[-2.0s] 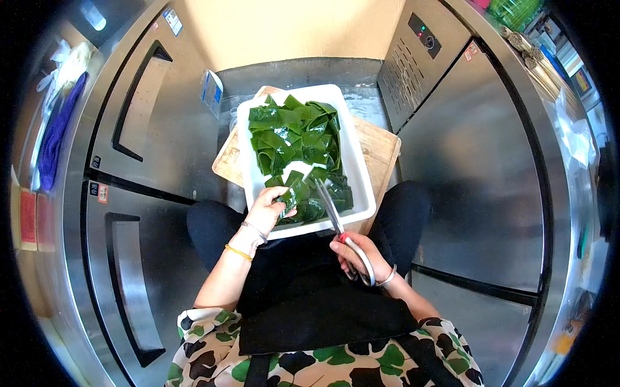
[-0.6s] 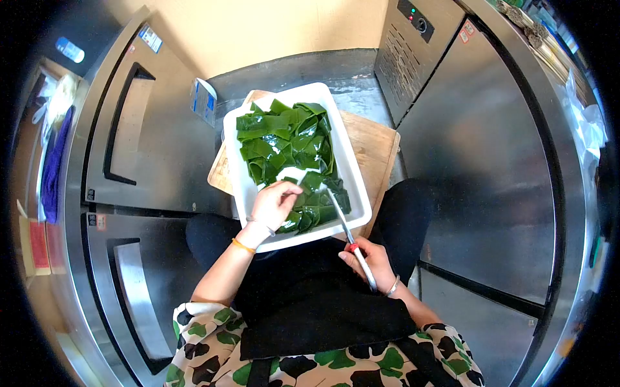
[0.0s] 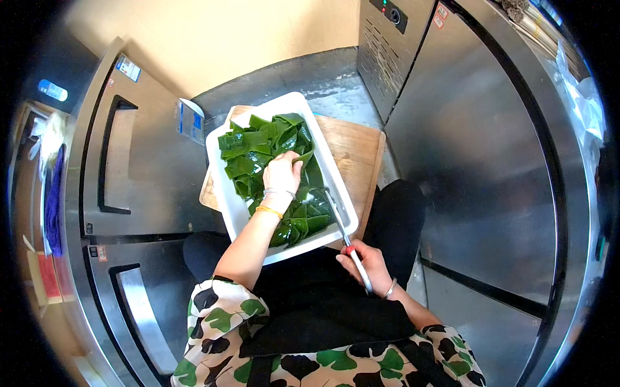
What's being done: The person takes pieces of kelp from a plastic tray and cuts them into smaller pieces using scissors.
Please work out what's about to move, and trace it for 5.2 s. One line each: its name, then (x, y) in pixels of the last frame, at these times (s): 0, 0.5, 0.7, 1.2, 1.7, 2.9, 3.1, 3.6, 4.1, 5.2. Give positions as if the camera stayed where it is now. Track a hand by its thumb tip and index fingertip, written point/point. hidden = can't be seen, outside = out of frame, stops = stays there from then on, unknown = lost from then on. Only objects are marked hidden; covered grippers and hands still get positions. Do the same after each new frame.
scissors with red and white handles: (347, 243) (339, 250) (312, 253) (301, 255) (307, 262) (312, 269) (302, 269) (301, 256) (303, 259) (356, 241)
green kelp strip: (303, 160) (253, 164) (242, 192) (259, 229) (260, 238) (227, 221) (255, 210) (259, 225) (268, 231) (287, 209)
left hand: (299, 167)/(297, 163) (251, 172)/(250, 167) (239, 198)/(237, 189) (254, 240)/(255, 225) (269, 238)/(268, 235) (212, 215)/(218, 203) (241, 219)/(238, 203) (263, 231)/(257, 223) (271, 238)/(268, 229) (283, 207)/(292, 205)
right hand: (337, 259)/(347, 256) (330, 267)/(336, 262) (305, 268)/(306, 268) (291, 271)/(303, 264) (298, 279)/(312, 269) (306, 287)/(316, 278) (294, 287)/(303, 276) (292, 272)/(300, 266) (293, 273)/(306, 273) (344, 253)/(352, 254)

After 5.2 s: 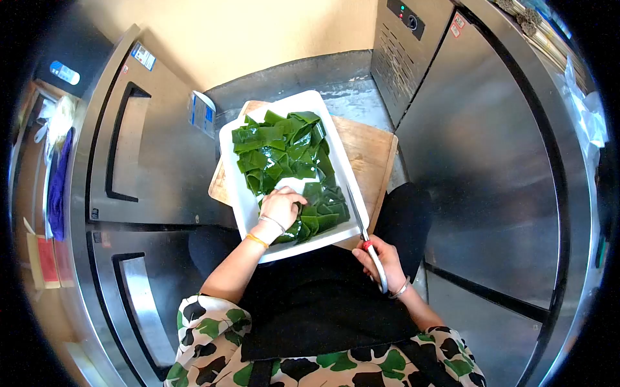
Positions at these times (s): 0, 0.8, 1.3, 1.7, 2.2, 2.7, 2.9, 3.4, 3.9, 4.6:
scissors with red and white handles: (366, 240) (372, 234) (367, 237) (341, 251) (324, 256) (323, 256) (323, 256) (334, 251) (315, 243) (321, 247)
green kelp strip: hidden (321, 162) (272, 144) (269, 199) (280, 221) (278, 223) (280, 221) (263, 199) (285, 201) (291, 214)
left hand: (293, 204)/(303, 202) (322, 167)/(325, 166) (257, 137)/(262, 134) (274, 200)/(275, 187) (284, 229)/(291, 202) (281, 229)/(280, 183) (282, 228)/(282, 180) (254, 199)/(254, 179) (276, 215)/(269, 189) (291, 222)/(283, 202)
right hand: (354, 252)/(362, 253) (359, 246)/(364, 246) (355, 251)/(360, 250) (333, 266)/(341, 256) (315, 273)/(326, 268) (313, 272)/(328, 264) (313, 271)/(328, 264) (323, 267)/(331, 263) (306, 253)/(309, 259) (310, 260)/(319, 259)

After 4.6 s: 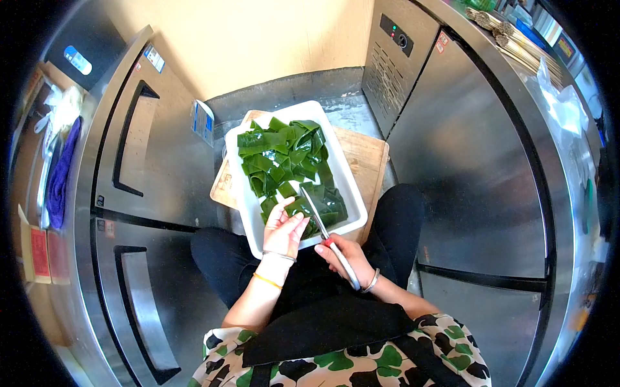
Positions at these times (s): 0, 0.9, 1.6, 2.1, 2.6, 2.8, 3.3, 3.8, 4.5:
scissors with red and white handles: (326, 238) (359, 241) (369, 232) (366, 233) (353, 237) (345, 238) (335, 244) (333, 241) (333, 247)
green kelp strip: (297, 208) (297, 195) hidden hidden hidden hidden hidden hidden hidden
green kelp strip: hidden hidden (329, 165) (319, 142) (288, 182) (288, 194) (296, 204) (294, 225) (292, 228)
left hand: (298, 215)/(289, 197) (302, 197)/(308, 186) (324, 172)/(330, 170) (309, 136)/(309, 131) (286, 184)/(291, 171) (289, 192)/(289, 180) (299, 212)/(295, 191) (299, 209)/(300, 205) (298, 215)/(294, 215)
right hand: (317, 249)/(324, 250) (345, 250)/(352, 248) (357, 240)/(361, 238) (354, 242)/(358, 239) (344, 251)/(351, 248) (336, 254)/(348, 247) (326, 258)/(337, 251) (325, 255)/(336, 250) (325, 260)/(335, 256)

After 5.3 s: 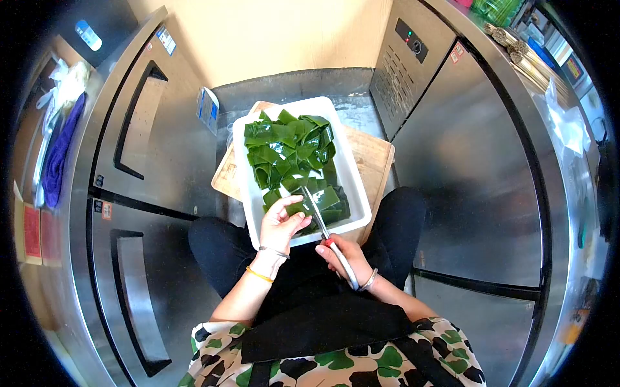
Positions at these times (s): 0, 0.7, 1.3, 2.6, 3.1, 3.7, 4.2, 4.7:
scissors with red and white handles: (326, 238) (341, 241) (377, 233) (355, 234) (334, 238) (337, 238) stops
green kelp strip: hidden hidden (333, 171) (283, 178) (296, 198) (296, 213) (303, 216) (293, 184)
left hand: (302, 212)/(298, 196) (289, 229)/(286, 216) (327, 174)/(334, 172) (277, 164)/(278, 158) (302, 210)/(301, 180) (304, 205)/(305, 201) (310, 210)/(309, 209) (282, 189)/(275, 180)
right hand: (317, 249)/(324, 253) (331, 253)/(338, 252) (365, 243)/(368, 243) (344, 249)/(350, 245) (327, 253)/(336, 247) (328, 252)/(338, 250) (328, 253)/(339, 249) (327, 255)/(333, 253)

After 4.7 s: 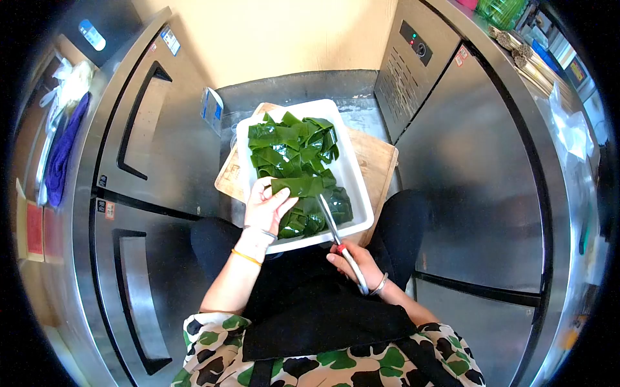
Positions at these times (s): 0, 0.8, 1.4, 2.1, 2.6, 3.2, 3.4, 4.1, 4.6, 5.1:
scissors with red and white handles: (340, 245) (335, 248) (380, 240) (361, 242) (347, 181) (332, 165) (336, 180) (329, 229) (337, 233) (327, 237)
green kelp strip: (296, 187) (304, 217) hidden hidden hidden hidden hidden hidden hidden hidden
green kelp strip: hidden hidden (334, 174) (305, 193) (319, 203) (301, 190) (300, 189) (297, 201) (284, 186) (298, 185)
left hand: (285, 192)/(278, 182) (308, 219)/(304, 208) (333, 178)/(335, 178) (299, 187)/(299, 181) (311, 216)/(311, 195) (297, 194)/(298, 191) (295, 197)/(296, 194) (302, 201)/(298, 197) (280, 181)/(281, 181) (297, 196)/(292, 190)
right hand: (329, 258)/(335, 255) (326, 259)/(339, 259) (368, 250)/(373, 250) (349, 254)/(349, 254) (332, 202)/(336, 185) (312, 185)/(317, 171) (322, 197)/(326, 184) (321, 245)/(331, 236) (326, 249)/(333, 245) (318, 249)/(324, 248)

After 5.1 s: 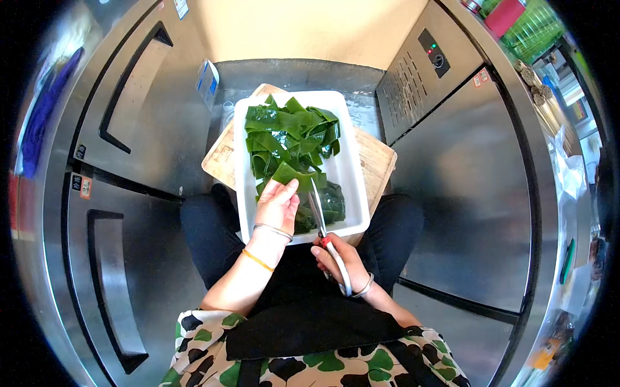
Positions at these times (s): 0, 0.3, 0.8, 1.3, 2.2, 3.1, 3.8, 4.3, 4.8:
scissors with red and white handles: (325, 238) (323, 236) (328, 238) (332, 242) (343, 244) (331, 244) (333, 250) (372, 239) (374, 238)
green kelp strip: (295, 178) (291, 192) (301, 203) (300, 206) (308, 198) (300, 208) (299, 210) hidden hidden
left hand: (294, 190)/(288, 183) (297, 195)/(290, 186) (304, 207)/(301, 195) (304, 212)/(299, 196) (298, 209)/(296, 201) (306, 211)/(305, 206) (306, 215)/(306, 210) (301, 197)/(313, 182) (296, 194)/(307, 186)
right hand: (314, 250)/(319, 248) (311, 250)/(323, 242) (317, 251)/(329, 238) (321, 258)/(331, 244) (330, 257)/(341, 240) (321, 259)/(330, 249) (324, 261)/(334, 257) (360, 246)/(365, 242) (361, 247)/(367, 244)

